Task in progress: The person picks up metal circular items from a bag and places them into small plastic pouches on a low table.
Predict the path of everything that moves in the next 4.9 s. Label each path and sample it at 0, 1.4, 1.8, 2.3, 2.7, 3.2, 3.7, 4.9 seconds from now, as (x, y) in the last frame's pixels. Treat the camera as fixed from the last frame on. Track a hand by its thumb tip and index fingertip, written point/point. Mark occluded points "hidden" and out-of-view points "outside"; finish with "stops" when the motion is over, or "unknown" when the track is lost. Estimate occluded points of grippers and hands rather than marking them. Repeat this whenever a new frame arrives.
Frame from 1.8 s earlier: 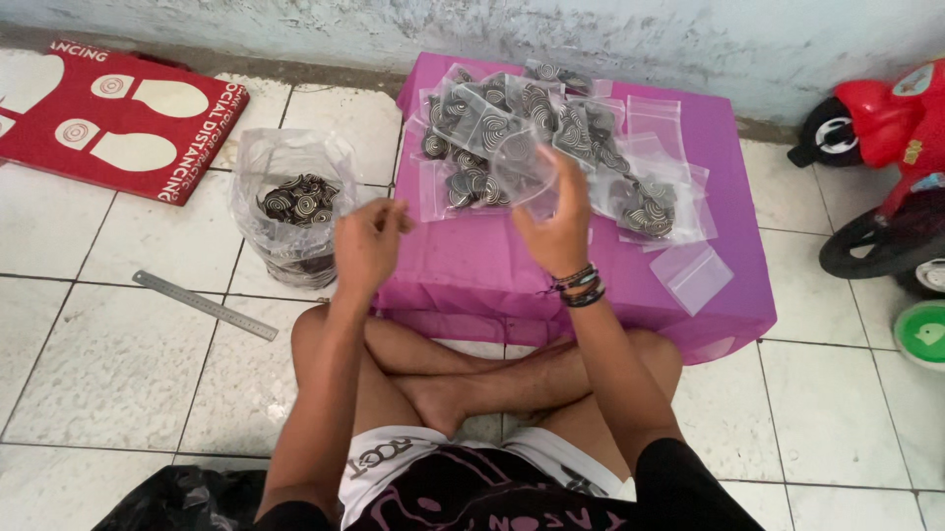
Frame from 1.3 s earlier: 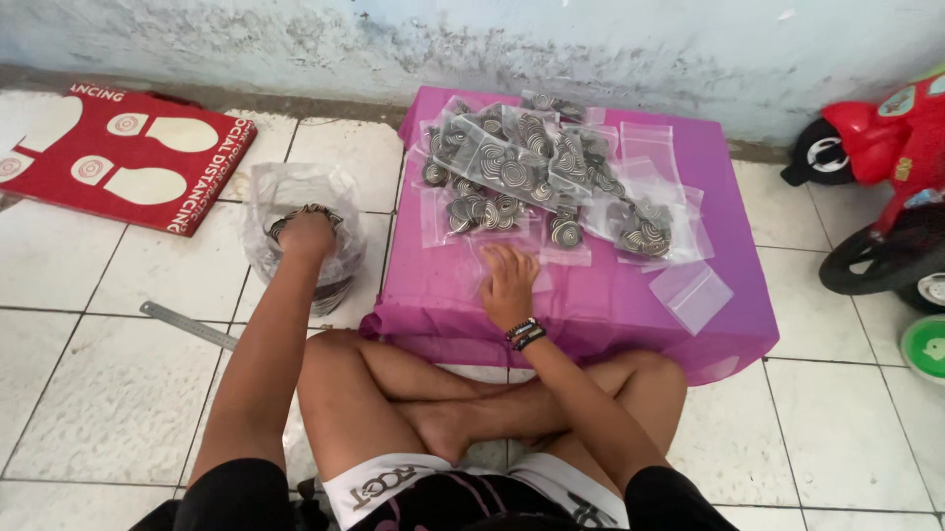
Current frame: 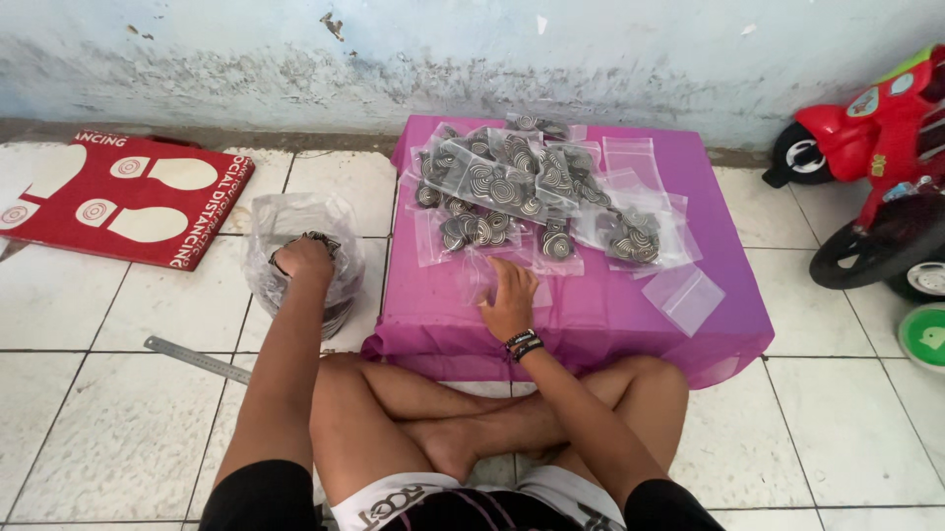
clear zip pouch: (502, 282) (460, 237) (461, 234) (461, 235) (472, 251) (484, 284) (490, 280) (459, 230)
dark spiral metal ornament: hidden (430, 222) (444, 228) (457, 236) (487, 261) (515, 284) (516, 281) hidden
left hand: (316, 263)/(312, 263) (420, 218)/(410, 215) (439, 225)/(430, 222) (442, 224)/(436, 222) (330, 217)/(318, 213) (309, 265)/(303, 272) (317, 268)/(309, 272) (444, 195)/(426, 173)
right hand: (489, 291)/(491, 256) (449, 257)/(464, 207) (445, 254)/(462, 202) (437, 251)/(459, 203) (452, 265)/(458, 223) (465, 291)/(461, 263) (469, 292)/(466, 261) (439, 243)/(485, 187)

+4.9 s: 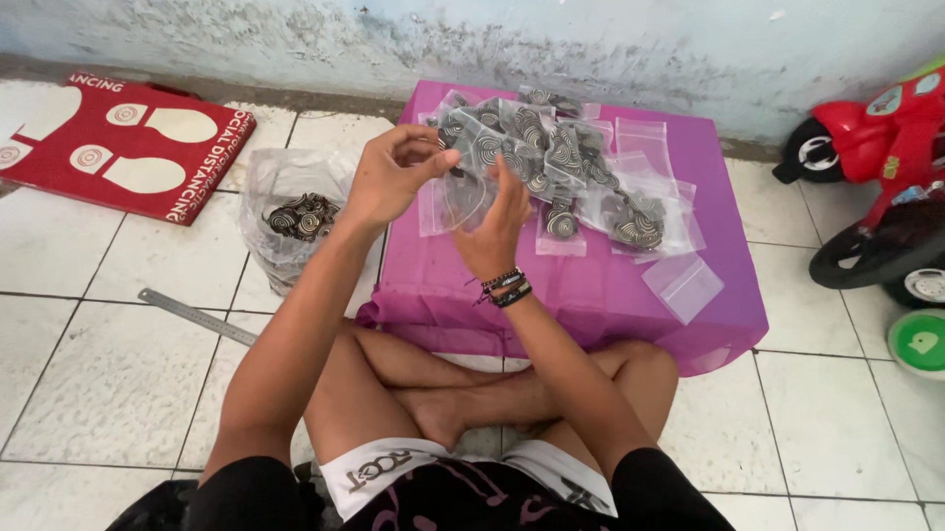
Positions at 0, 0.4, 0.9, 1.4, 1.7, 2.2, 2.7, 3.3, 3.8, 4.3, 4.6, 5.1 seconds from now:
clear zip pouch: (471, 198) (476, 195) (472, 260) (480, 264) (480, 264) (481, 265) (480, 264) (445, 213) (444, 206) (456, 206) (479, 254) (479, 260)
dark spiral metal ornament: hidden hidden hidden hidden hidden hidden hidden (324, 181) (409, 185) hidden hidden hidden
left hand: (459, 159)/(442, 135) (471, 182)/(457, 144) (313, 213)/(305, 207) (314, 236)/(309, 241) (318, 238)/(316, 244) (316, 235)/(313, 239) (301, 209)/(297, 210) (307, 171)/(303, 168) (398, 181)/(397, 172) (412, 167)/(406, 160) (302, 213)/(298, 215) (318, 236)/(308, 243)
right hand: (449, 210)/(501, 154) (444, 198)/(506, 147) (460, 262)/(445, 238) (470, 268)/(458, 241) (469, 269)/(462, 240) (469, 269)/(464, 240) (468, 266)/(465, 240) (436, 225)/(444, 181) (438, 221)/(443, 171) (445, 222)/(452, 174) (461, 258)/(456, 227) (461, 263)/(457, 235)

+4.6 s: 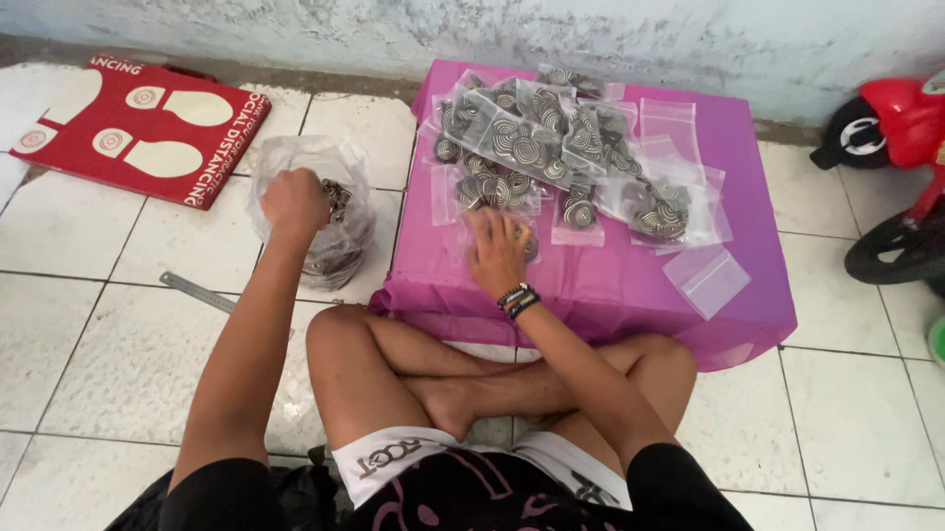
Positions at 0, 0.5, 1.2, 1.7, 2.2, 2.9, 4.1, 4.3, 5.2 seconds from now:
clear zip pouch: (493, 240) (493, 246) (493, 248) (495, 246) (494, 243) (494, 244) (471, 185) (470, 186) (493, 235)
dark spiral metal ornament: hidden hidden hidden hidden hidden (319, 201) (462, 189) hidden hidden
left hand: (316, 196)/(312, 198) (333, 219)/(323, 226) (320, 220)/(314, 226) (318, 213)/(311, 219) (314, 208)/(306, 212) (303, 179)/(294, 174) (454, 174)/(447, 163) (452, 174)/(452, 163) (307, 191)/(297, 187)
right hand: (476, 244)/(470, 212) (475, 249)/(471, 220) (477, 251)/(473, 221) (480, 251)/(474, 221) (479, 250)/(474, 217) (480, 252)/(475, 219) (469, 207)/(475, 149) (472, 206)/(478, 149) (477, 241)/(471, 211)

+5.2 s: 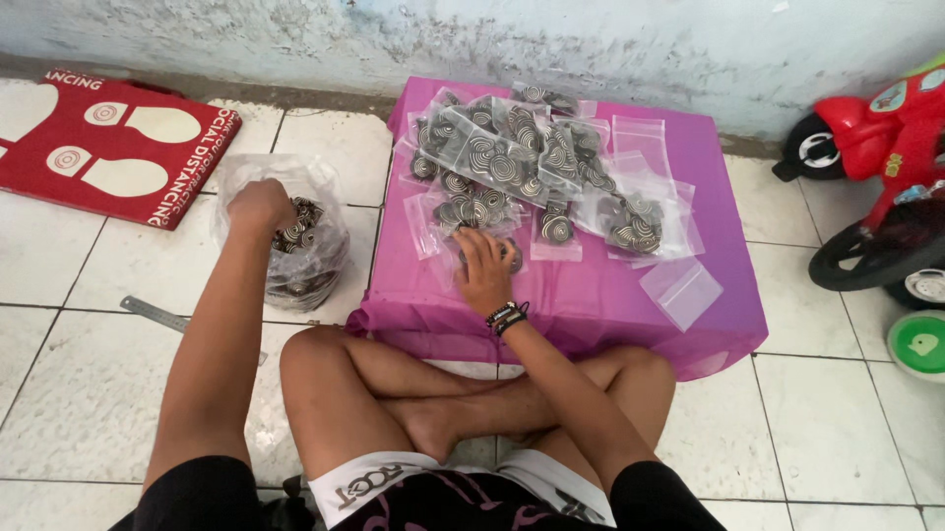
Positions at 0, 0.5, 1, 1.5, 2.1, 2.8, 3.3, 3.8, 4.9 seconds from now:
clear zip pouch: (475, 255) (478, 253) (482, 254) (484, 254) (475, 259) (432, 225) (441, 225) (439, 222) (436, 244)
dark spiral metal ornament: hidden hidden hidden hidden hidden (401, 209) (416, 211) (426, 215) hidden
left hand: (284, 212)/(273, 208) (275, 223)/(270, 223) (271, 228)/(269, 227) (270, 218)/(267, 218) (263, 188)/(261, 192) (393, 203)/(389, 185) (397, 206)/(402, 199) (401, 204)/(407, 202) (407, 210)/(399, 170)
right hand: (460, 261)/(453, 232) (463, 261)/(458, 229) (464, 261)/(459, 228) (465, 262)/(460, 230) (461, 265)/(454, 236) (423, 240)/(430, 200) (427, 243)/(444, 198) (426, 243)/(439, 199) (437, 235)/(428, 186)

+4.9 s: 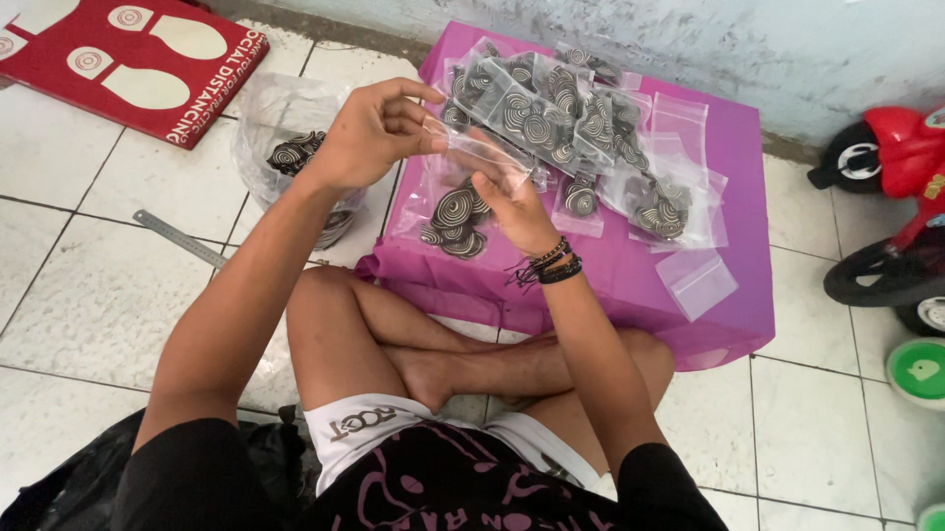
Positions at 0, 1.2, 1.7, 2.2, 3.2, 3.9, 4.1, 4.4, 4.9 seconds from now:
clear zip pouch: (470, 189) (475, 159) (476, 186) (508, 202) (483, 198) (508, 200) (506, 200) (502, 204) (500, 209)
left hand: (446, 148)/(444, 105) (511, 238)/(443, 102) (500, 248)/(481, 146) (436, 212)/(414, 139) (450, 202)/(424, 131) (325, 177)/(314, 174) (320, 174)/(317, 179) (317, 173)/(312, 179) (316, 146)/(310, 132)
right hand: (473, 179)/(468, 129) (439, 210)/(460, 178) (462, 252)/(510, 160) (470, 232)/(547, 186) (472, 237)/(514, 164) (484, 229)/(531, 180) (486, 228)/(529, 180) (482, 232)/(524, 181) (482, 234)/(523, 185)

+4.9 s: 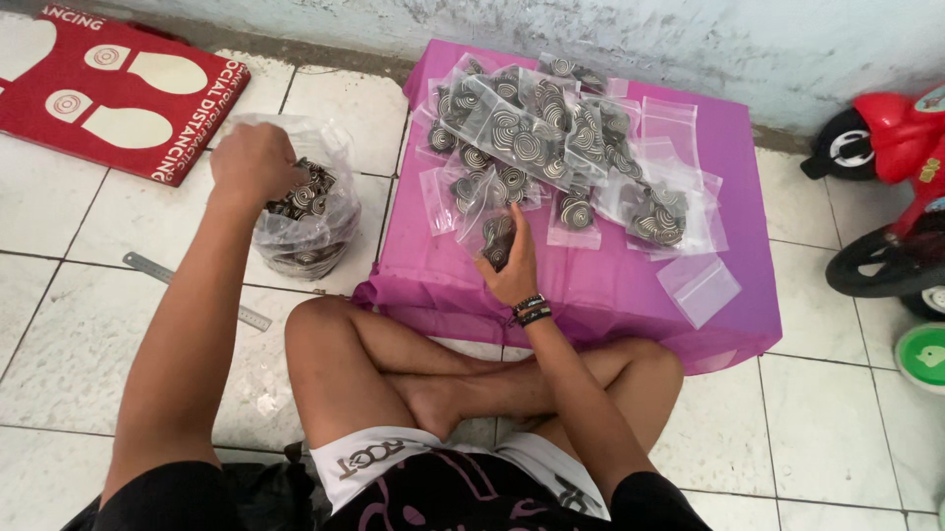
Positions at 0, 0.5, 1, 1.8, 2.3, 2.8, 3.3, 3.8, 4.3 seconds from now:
dark spiral metal ornament: (295, 189) (448, 186) (467, 193) hidden hidden hidden hidden hidden hidden
left hand: (300, 179)/(293, 166) (443, 191)/(439, 172) (461, 197)/(452, 181) (391, 163)/(381, 157) (302, 212)/(292, 188) (291, 188)/(287, 192) (292, 181)/(287, 181) (281, 181)/(273, 173) (284, 159)/(280, 152)

